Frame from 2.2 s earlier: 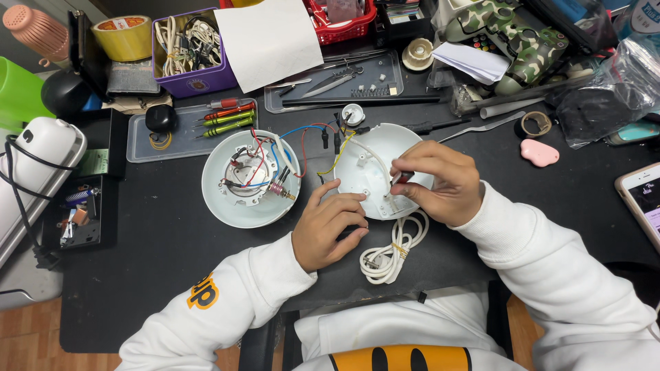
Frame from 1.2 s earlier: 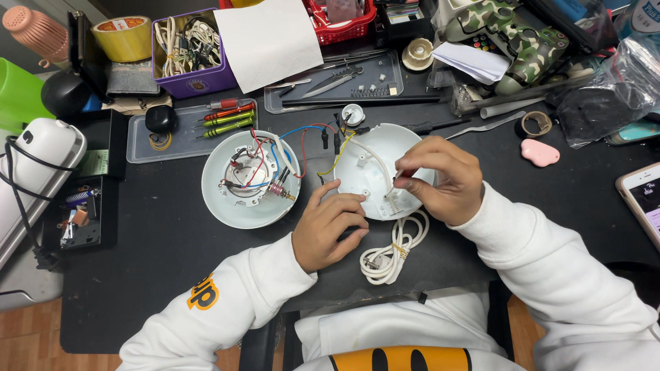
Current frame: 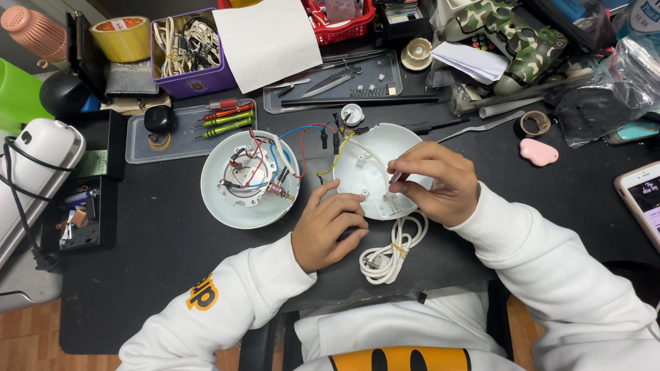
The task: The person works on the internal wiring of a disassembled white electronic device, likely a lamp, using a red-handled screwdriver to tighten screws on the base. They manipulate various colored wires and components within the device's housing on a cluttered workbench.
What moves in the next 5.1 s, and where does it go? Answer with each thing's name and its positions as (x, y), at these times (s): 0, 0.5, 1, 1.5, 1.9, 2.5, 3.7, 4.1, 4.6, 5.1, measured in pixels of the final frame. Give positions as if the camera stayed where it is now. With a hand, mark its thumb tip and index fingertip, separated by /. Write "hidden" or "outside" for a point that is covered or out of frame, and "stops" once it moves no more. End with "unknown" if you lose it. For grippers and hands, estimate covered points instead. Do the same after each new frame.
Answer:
right hand: (391, 183)/(396, 166) (394, 179)/(394, 162) (392, 188)/(394, 175) (387, 187)/(393, 166) (397, 180)/(396, 165) (389, 188)/(395, 180) (393, 190)/(394, 168) (388, 184)/(393, 152) (407, 177)/(399, 159) (390, 181)/(392, 159)

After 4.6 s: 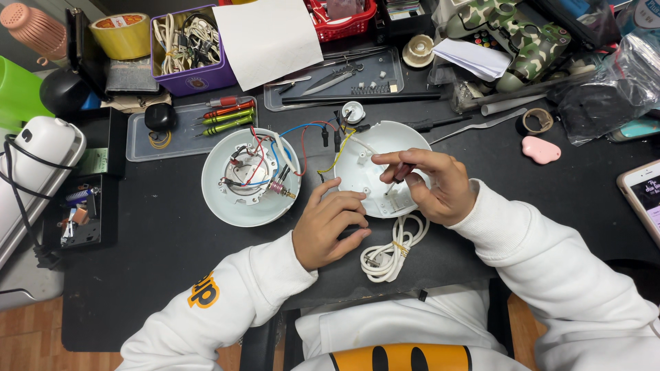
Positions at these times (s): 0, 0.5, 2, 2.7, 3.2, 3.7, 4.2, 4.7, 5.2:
right hand: (409, 175)/(400, 157) (391, 179)/(394, 157) (408, 179)/(400, 160) (394, 178)/(397, 154) (409, 176)/(401, 159) (391, 180)/(395, 156) (404, 174)/(397, 156) (393, 182)/(395, 166) (391, 179)/(393, 159)

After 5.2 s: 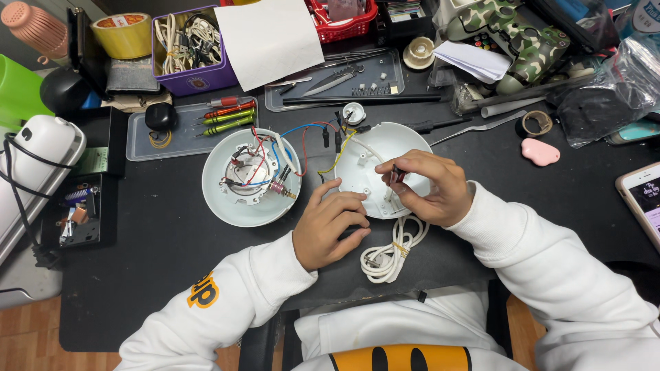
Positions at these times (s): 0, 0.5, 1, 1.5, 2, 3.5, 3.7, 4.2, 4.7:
red-handled screwdriver: (395, 178) (428, 193) (422, 161) (423, 166) (417, 170) (409, 194) (409, 194) (410, 196) (409, 201)
small metal cable clamp: (395, 196) (395, 196) (390, 196) hidden hidden (361, 209) stops
left hand: (370, 228)/(366, 224) (370, 228)/(367, 224) (370, 229)/(366, 224) (372, 233)/(368, 228) (362, 223)/(357, 219) (358, 214)/(359, 201) (357, 213)/(360, 201) (357, 213)/(360, 202) (357, 212)/(358, 196)
right hand: (392, 180)/(394, 160) (413, 201)/(414, 201) (389, 181)/(392, 179) (400, 191)/(394, 189) (381, 186)/(380, 186) (369, 204)/(369, 207) (369, 205)/(369, 207) (369, 207)/(371, 209) (370, 214)/(375, 214)

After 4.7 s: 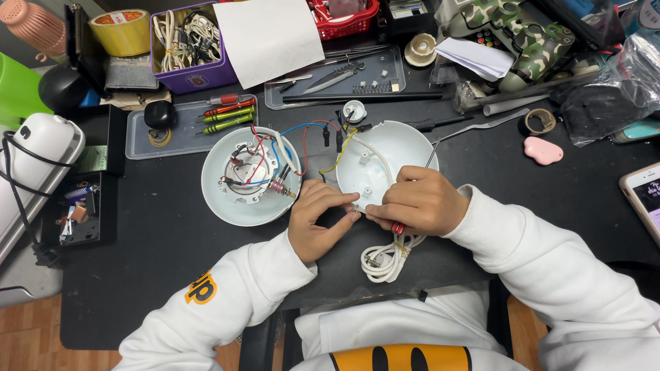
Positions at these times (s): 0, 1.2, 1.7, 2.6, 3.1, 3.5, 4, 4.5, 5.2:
red-handled screwdriver: (410, 201) (412, 206) (412, 208) (415, 207) (415, 208) (416, 207) (417, 205) (400, 165) (339, 89)
small metal cable clamp: (360, 208) (362, 211) (363, 213) (364, 214) (364, 215) (363, 214) (364, 213) (336, 162) (310, 114)
left hand: (358, 211)/(359, 195) (361, 209)/(357, 205) (360, 211)/(357, 207) (363, 216)/(359, 214) (363, 217)/(362, 215) stops
right hand: (372, 214)/(376, 213) (369, 211)/(383, 218) (370, 211)/(385, 220) (371, 219)/(380, 217) (373, 219)/(378, 218) (373, 219)/(376, 217) (376, 220)/(378, 214) (374, 157)/(375, 152) (317, 106)/(323, 106)

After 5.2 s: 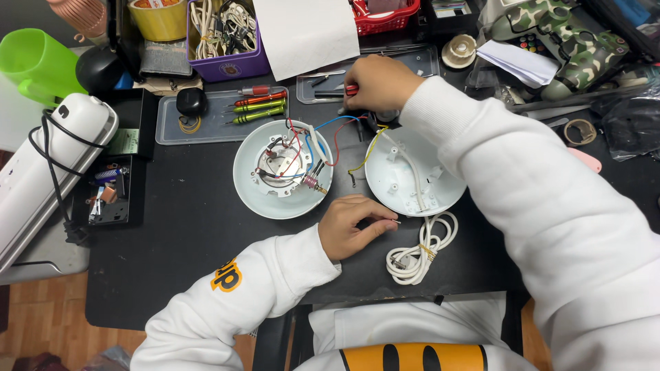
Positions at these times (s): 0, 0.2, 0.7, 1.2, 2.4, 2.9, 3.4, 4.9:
red-handled screwdriver: (373, 87) (371, 85) (375, 84) (375, 88) (413, 169) (407, 173) (403, 178) (404, 179)
left hand: (393, 223)/(394, 219) (394, 227)/(394, 222) (393, 225)/(392, 221) (391, 220)/(393, 217) (374, 201)/(373, 198) (370, 200)/(373, 197) (373, 208)/(372, 206) (366, 207)/(358, 182)
right hand: (350, 103)/(355, 102) (348, 102)/(355, 101) (349, 103)/(359, 97) (357, 112)/(345, 112) (392, 197)/(390, 194) (388, 201)/(387, 197) (390, 201)/(384, 203) (394, 200)/(383, 198)

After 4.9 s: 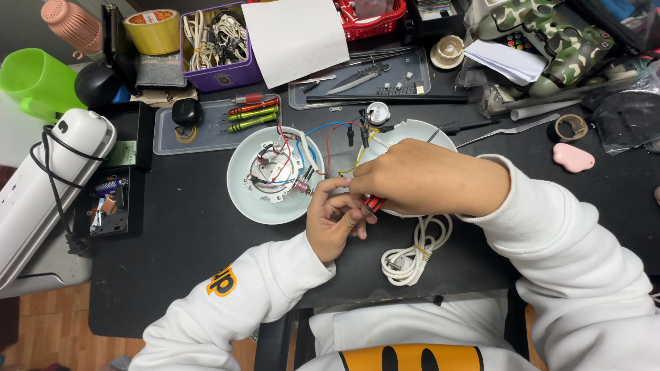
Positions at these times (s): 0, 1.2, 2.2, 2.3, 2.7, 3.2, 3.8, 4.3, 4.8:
red-handled screwdriver: (394, 180) (372, 86) (370, 82) stops
left hand: (358, 210)/(351, 185) (363, 206)/(375, 191) (363, 208)/(379, 198) stops
right hand: (385, 202)/(374, 200) (357, 103)/(355, 97) (350, 104)/(355, 97) (350, 104)/(355, 98) (355, 99)/(355, 101) (381, 107)/(353, 100) (346, 111)/(356, 100) (352, 100)/(353, 97) (347, 102)/(351, 99)

